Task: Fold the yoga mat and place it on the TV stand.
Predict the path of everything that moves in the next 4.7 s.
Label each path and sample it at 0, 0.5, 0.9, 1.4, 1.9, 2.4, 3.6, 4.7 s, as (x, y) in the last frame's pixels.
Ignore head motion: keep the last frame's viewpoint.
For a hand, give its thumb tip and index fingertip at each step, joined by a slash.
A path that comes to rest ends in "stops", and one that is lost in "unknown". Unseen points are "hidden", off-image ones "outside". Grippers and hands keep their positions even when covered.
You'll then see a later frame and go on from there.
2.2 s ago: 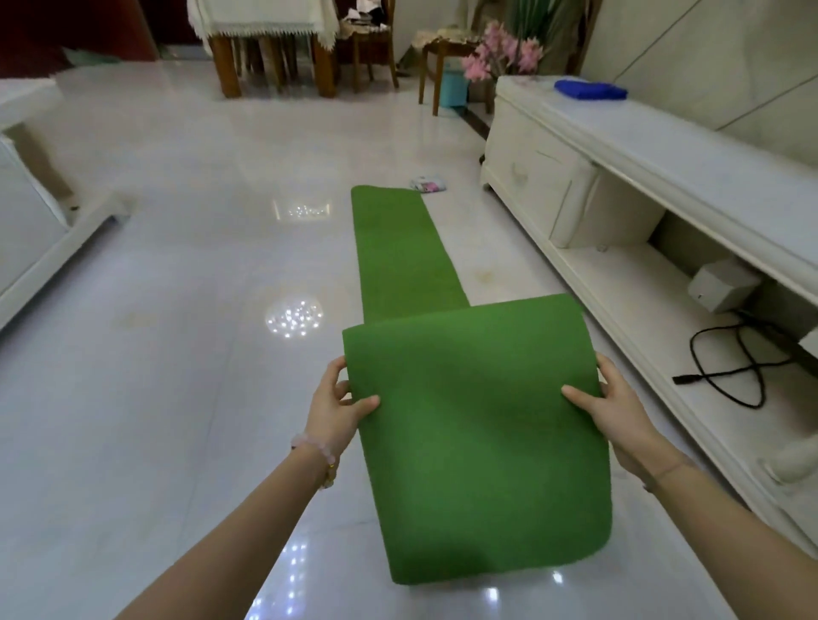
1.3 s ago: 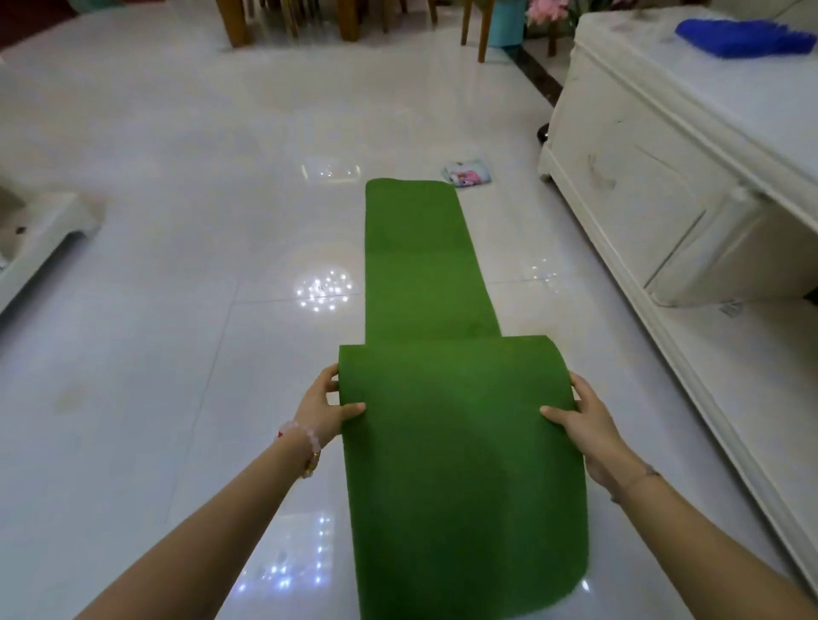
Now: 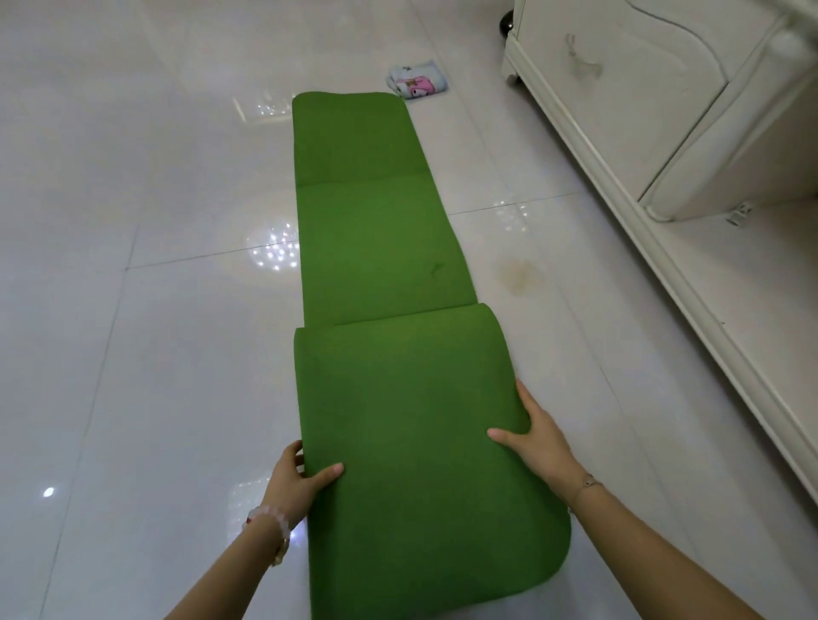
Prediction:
green yoga mat: (403, 377) (407, 383) (405, 380) (374, 241) (333, 58) (348, 76) (344, 96) (352, 113)
left hand: (346, 468)/(316, 441) (339, 488)/(328, 465) (332, 481)/(314, 441) (278, 282)/(244, 237) (255, 81)/(231, 59) (290, 74)/(275, 69) (291, 127)/(294, 141) (303, 157)/(301, 173)
right hand: (484, 433)/(512, 378) (490, 450)/(499, 432) (502, 428)/(510, 396) (476, 251)/(494, 217) (407, 51)/(427, 30) (394, 61)/(408, 56) (393, 113)/(416, 97) (397, 140)/(406, 149)

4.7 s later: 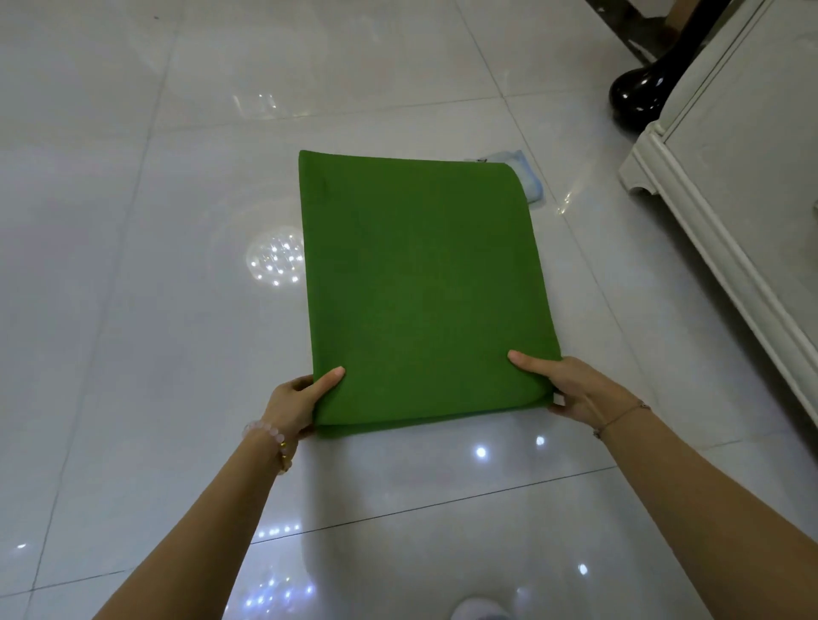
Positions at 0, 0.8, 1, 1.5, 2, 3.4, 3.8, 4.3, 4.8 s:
green yoga mat: (424, 291) (420, 359) (420, 372) (444, 146) hidden hidden hidden hidden hidden
left hand: (342, 370)/(334, 376) (327, 449)/(327, 440) (320, 470)/(316, 455) (98, 355)/(140, 365) unknown
right hand: (504, 357)/(513, 360) (521, 421)/(518, 417) (528, 433)/(527, 417) (800, 240)/(733, 251) unknown

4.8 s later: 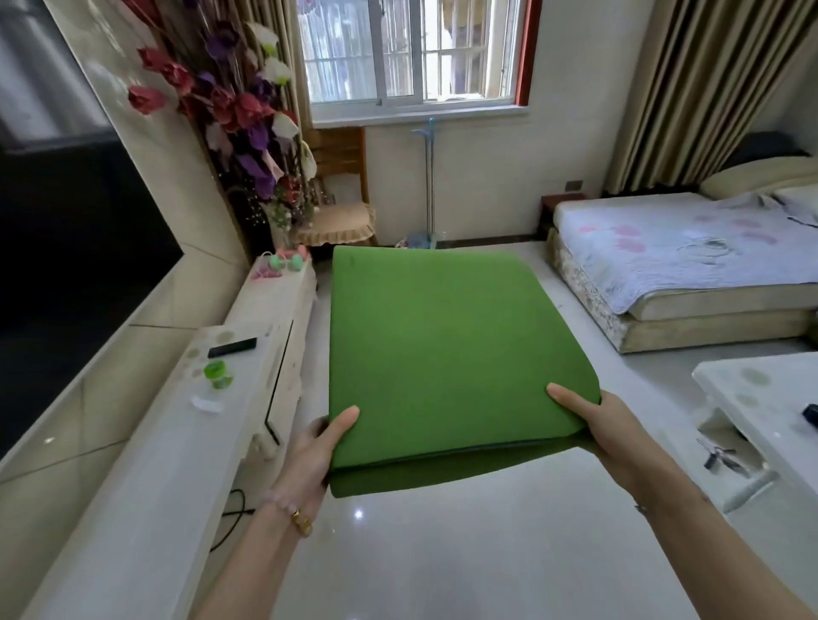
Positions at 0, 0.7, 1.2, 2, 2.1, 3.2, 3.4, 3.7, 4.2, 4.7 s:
green yoga mat: (451, 362) (460, 253) (434, 193) (371, 179) (358, 184) (257, 262) (255, 281) (257, 298) (251, 306) (249, 302)
left hand: (357, 410)/(360, 414) (403, 267)/(403, 279) (390, 203)/(391, 212) (349, 184)/(350, 193) (337, 188)/(339, 196) (268, 272)/(265, 279) (270, 291)/(265, 300) (271, 312)/(264, 322) (274, 319)/(268, 330) (269, 314)/(265, 323)
right hand: (549, 388)/(544, 383) (518, 259)/(516, 263) (474, 191)/(474, 198) (403, 167)/(402, 172) (388, 169)/(386, 174) (280, 239)/(276, 243) (281, 257)/(276, 261) (287, 279)/(283, 282) stops

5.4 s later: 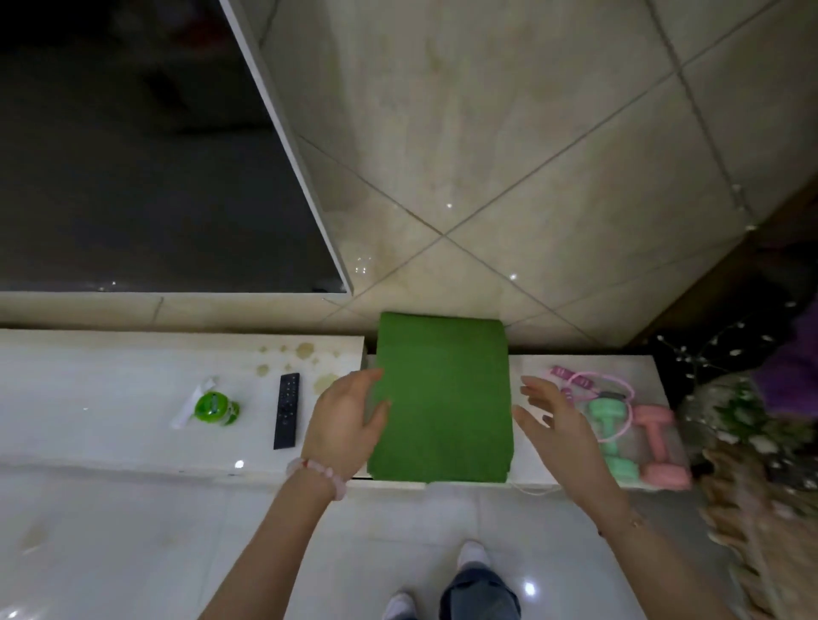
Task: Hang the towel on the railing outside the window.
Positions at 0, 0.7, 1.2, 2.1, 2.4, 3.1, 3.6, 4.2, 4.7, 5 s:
left hand: (385, 397)/(381, 370) (382, 378)/(353, 331) outside unknown
right hand: (512, 410)/(518, 382) (490, 356)/(501, 278) (99, 507)/(82, 391) unknown

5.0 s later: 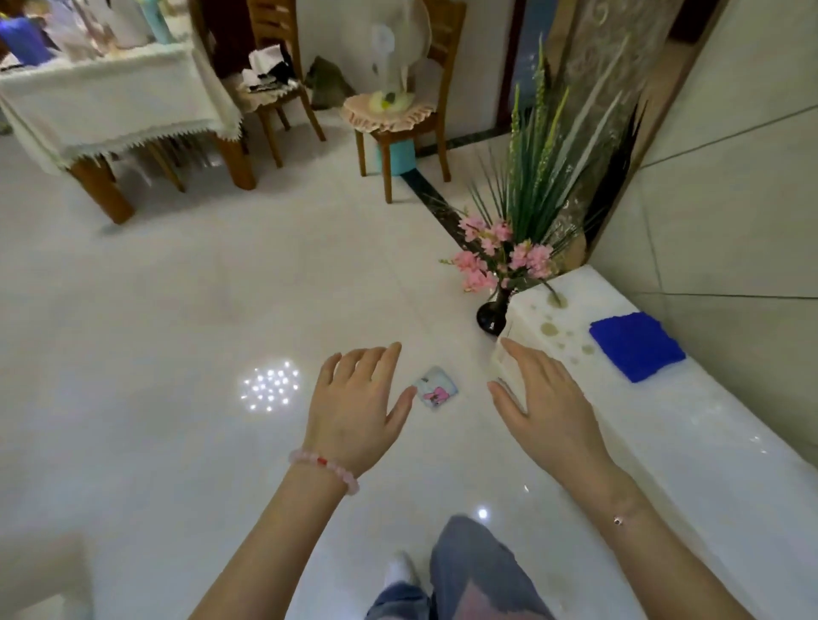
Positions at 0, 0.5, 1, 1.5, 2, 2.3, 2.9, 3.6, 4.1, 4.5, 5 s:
light blue cartoon towel: (436, 387) (436, 387) (436, 387) (436, 387) (433, 383) (436, 356) (444, 230) (584, 277) outside hidden hidden
left hand: (409, 383)/(390, 353) (411, 271)/(402, 263) (410, 322)/(404, 321) (407, 385)/(403, 381) (399, 386)/(394, 383) (397, 346)/(393, 344) (407, 200)/(411, 206) (526, 218)/(554, 206) outside unknown
right hand: (492, 383)/(506, 340) (456, 284)/(470, 271) (433, 329)/(443, 327) (433, 387)/(435, 388) (433, 386)/(433, 389) (435, 355)/(436, 355) (446, 226)/(449, 223) (594, 277)/(600, 270) outside unknown

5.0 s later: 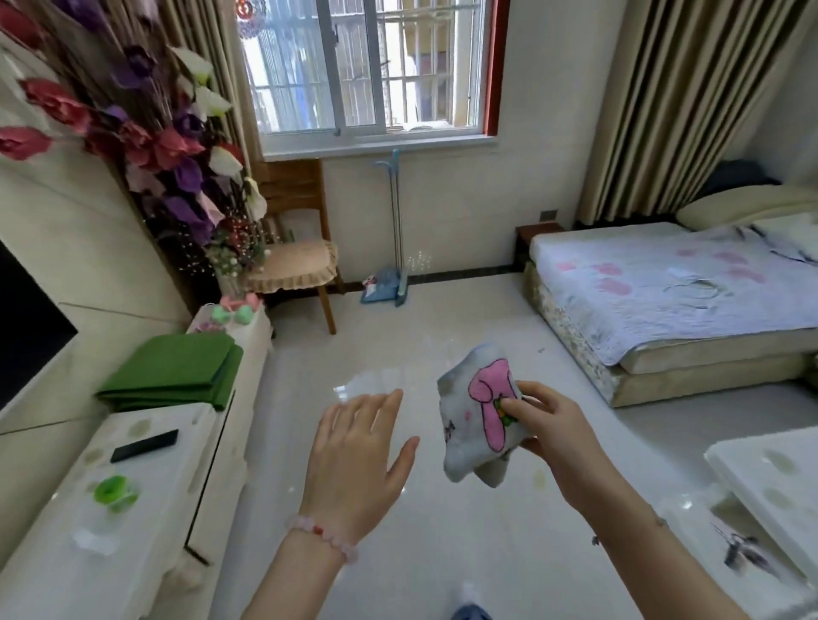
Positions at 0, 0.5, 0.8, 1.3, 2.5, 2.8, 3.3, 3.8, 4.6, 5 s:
light blue cartoon towel: (479, 412) (483, 237) (476, 194) (469, 142) (454, 91) (448, 84) (444, 81) (442, 76) (436, 67) (437, 68)
left hand: (412, 435)/(397, 401) (447, 246)/(436, 239) (447, 197)/(436, 198) (449, 151)/(445, 144) (441, 100)/(438, 96) (437, 93)/(434, 89) (437, 94)/(434, 83) (437, 82)/(438, 79) (437, 53)/(438, 55) (430, 56)/(430, 55)
right hand: (501, 400)/(493, 389) (496, 237)/(492, 232) (486, 196)/(485, 190) (477, 145)/(475, 142) (460, 94)/(458, 91) (455, 85)/(453, 83) (450, 80)/(448, 80) (447, 72)/(444, 81) (439, 56)/(438, 56) (439, 53)/(443, 50)

